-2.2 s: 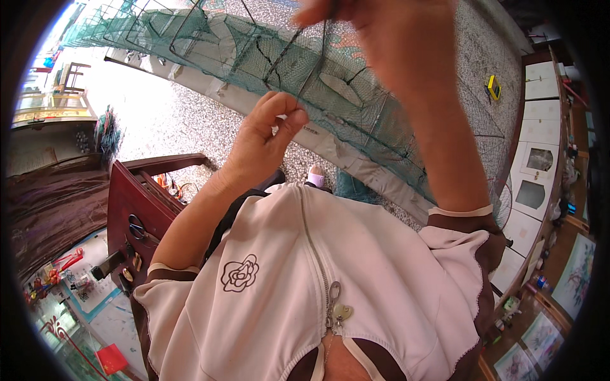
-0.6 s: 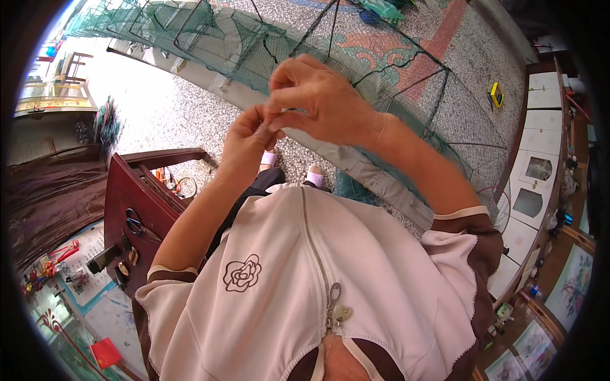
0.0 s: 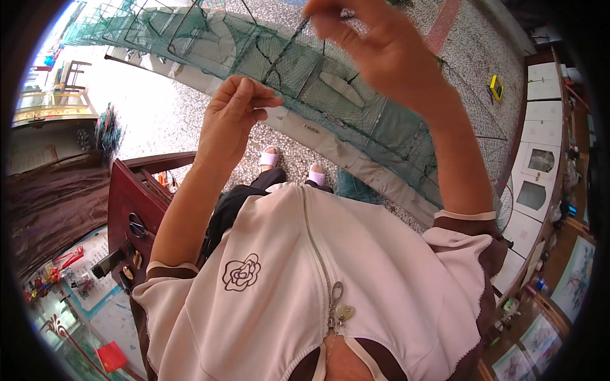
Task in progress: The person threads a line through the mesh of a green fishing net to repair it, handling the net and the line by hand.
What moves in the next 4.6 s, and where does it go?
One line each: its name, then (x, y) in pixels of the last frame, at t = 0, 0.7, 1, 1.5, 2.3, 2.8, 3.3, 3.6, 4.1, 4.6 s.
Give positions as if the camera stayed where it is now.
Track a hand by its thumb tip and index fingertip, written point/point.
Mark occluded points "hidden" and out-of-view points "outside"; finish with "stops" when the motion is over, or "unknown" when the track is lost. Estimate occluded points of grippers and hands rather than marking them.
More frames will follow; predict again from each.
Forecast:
netting needle with green line: (282, 105) (296, 93) (276, 108) (288, 36) (305, 77) (273, 93) (282, 86) (287, 81) (297, 73) (281, 84)
long green fishing net trap: (305, 74) (300, 71) (302, 65) (298, 70) (302, 72) (294, 73) (291, 73) (297, 71) (295, 70) (292, 69)
left hand: (248, 82)/(260, 90) (255, 101)/(265, 109) (244, 109)/(252, 113) (295, 113)/(291, 104) (234, 89)/(240, 92) (241, 105)/(245, 108) (278, 123)/(270, 98) (284, 116)/(290, 108) (228, 85)/(238, 91) (241, 97)/(251, 106)
right hand: (317, 25)/(320, 27) (306, 87)/(304, 83) (280, 109)/(281, 104) outside/(260, 12) (317, 70)/(312, 64) (284, 89)/(284, 86) (232, 80)/(227, 79) unknown

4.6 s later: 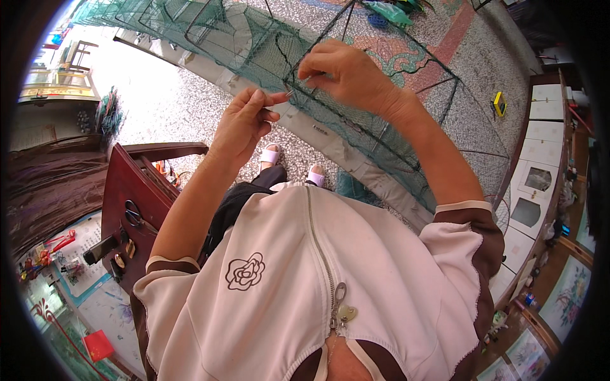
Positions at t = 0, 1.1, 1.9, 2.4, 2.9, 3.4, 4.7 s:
netting needle with green line: (301, 82) hidden (279, 86) (349, 50) (476, 20) hidden hidden
long green fishing net trap: (313, 69) (322, 67) (312, 68) (315, 68) (319, 69) (302, 69) (280, 46)
left hand: (258, 90)/(268, 101) (251, 63)/(261, 70) (258, 92)/(262, 92) (277, 99)/(273, 77) (271, 64)/(278, 71) (250, 67)/(258, 77) (288, 84)/(302, 76)

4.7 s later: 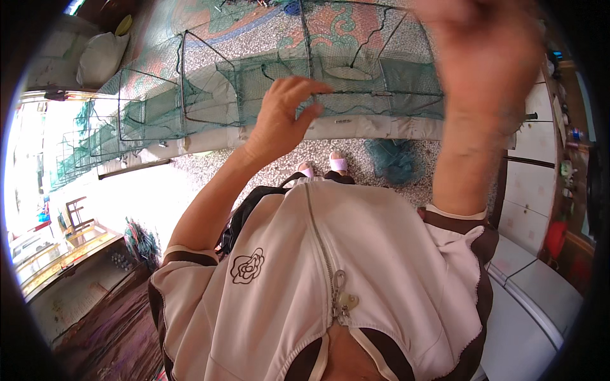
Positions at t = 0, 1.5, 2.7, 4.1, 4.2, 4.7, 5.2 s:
netting needle with green line: hidden hidden hidden (265, 124) (247, 140) outside (249, 90)
long green fishing net trap: (281, 76) (284, 69) (271, 72) (246, 87) (243, 87) (233, 87) (233, 92)
left hand: (312, 100)/(317, 87) (284, 74)/(284, 77) (268, 93)/(275, 100) (236, 131)/(241, 138) (239, 138)/(245, 138) (228, 113)/(242, 111) (208, 113)/(218, 120)
right hand: outside (302, 91)/(303, 89) (381, 42)/(383, 46) (271, 121)/(270, 113) (254, 136)/(252, 128) unknown

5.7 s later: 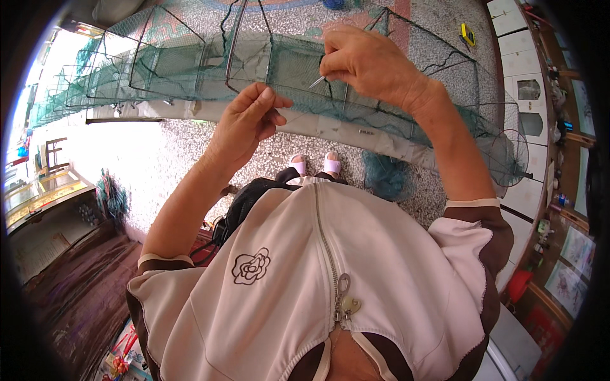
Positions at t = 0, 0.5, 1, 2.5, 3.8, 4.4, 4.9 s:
netting needle with green line: (320, 81) (307, 94) (260, 140) (322, 124) hidden (312, 78) (306, 83)
long green fishing net trap: (294, 69) (289, 67) (290, 63) (291, 62) (351, 65) (344, 80) (331, 63)
left hand: (266, 88)/(275, 101) (265, 96)/(274, 110) (271, 116)/(275, 118) (308, 52)/(306, 62) (289, 90)/(301, 81) (293, 71)/(303, 62) (340, 139)/(353, 133)
right hand: (331, 75)/(332, 69) (313, 95)/(311, 87) (271, 133)/(271, 122) (316, 119)/(317, 112) (262, 80)/(262, 68) (293, 76)/(300, 91) (295, 91)/(310, 95)

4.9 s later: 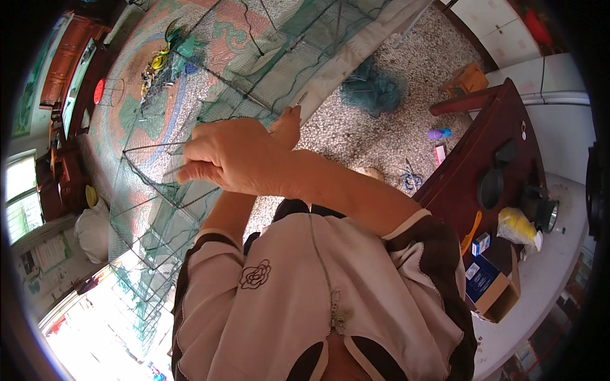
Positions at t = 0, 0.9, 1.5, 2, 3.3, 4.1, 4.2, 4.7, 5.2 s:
netting needle with green line: (183, 168) (196, 123) (173, 115) (172, 115) (170, 116) (185, 101) (183, 103) (183, 102) (174, 117)
long green fishing net trap: (224, 105) (185, 148) (185, 161) (186, 157) (181, 158) (168, 203) (170, 190) (184, 160) (188, 163)
left hand: (299, 125)/(300, 111) (265, 175)/(264, 165) (187, 160)/(188, 153) (192, 157)/(191, 149) (196, 155)/(198, 149) (200, 149)/(203, 140) (198, 151)/(201, 142) (195, 157)/(198, 148) (194, 154)/(197, 146)
right hand: (183, 181)/(198, 165) (183, 140)/(193, 123) (162, 142)/(182, 120) (158, 144)/(170, 122) (165, 138)/(184, 120) (174, 123)/(185, 112) (173, 125)/(182, 114) (178, 124)/(191, 111) (169, 141)/(188, 129)

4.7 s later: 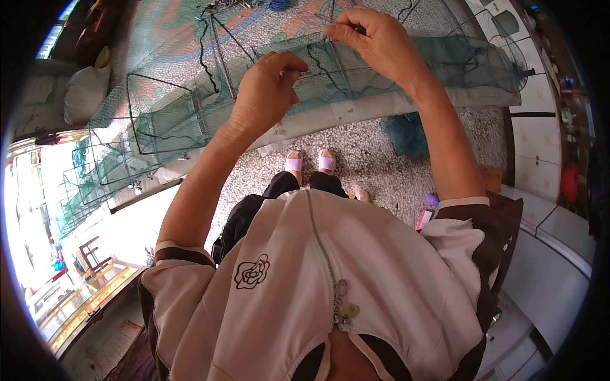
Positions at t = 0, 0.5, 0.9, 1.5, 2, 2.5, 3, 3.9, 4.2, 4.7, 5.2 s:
netting needle with green line: (343, 25) (328, 27) (320, 38) (334, 51) (375, 88) (421, 51) (430, 34) (328, 52) (354, 33) (349, 82) (334, 96)
left hand: (296, 73)/(303, 69) (296, 70)/(302, 67) (305, 74)/(303, 71) (310, 76)/(307, 77) (305, 81)/(306, 79) (305, 81)/(306, 79) (306, 81)/(306, 79) (313, 75)/(307, 74) (317, 80)/(317, 76) (310, 74)/(308, 74) (308, 73)/(305, 75)
right hand: (324, 35)/(335, 37) (309, 39)/(322, 46) (304, 52)/(315, 58) (309, 61)/(322, 64) (361, 35)/(347, 27) (478, 15)/outside unknown

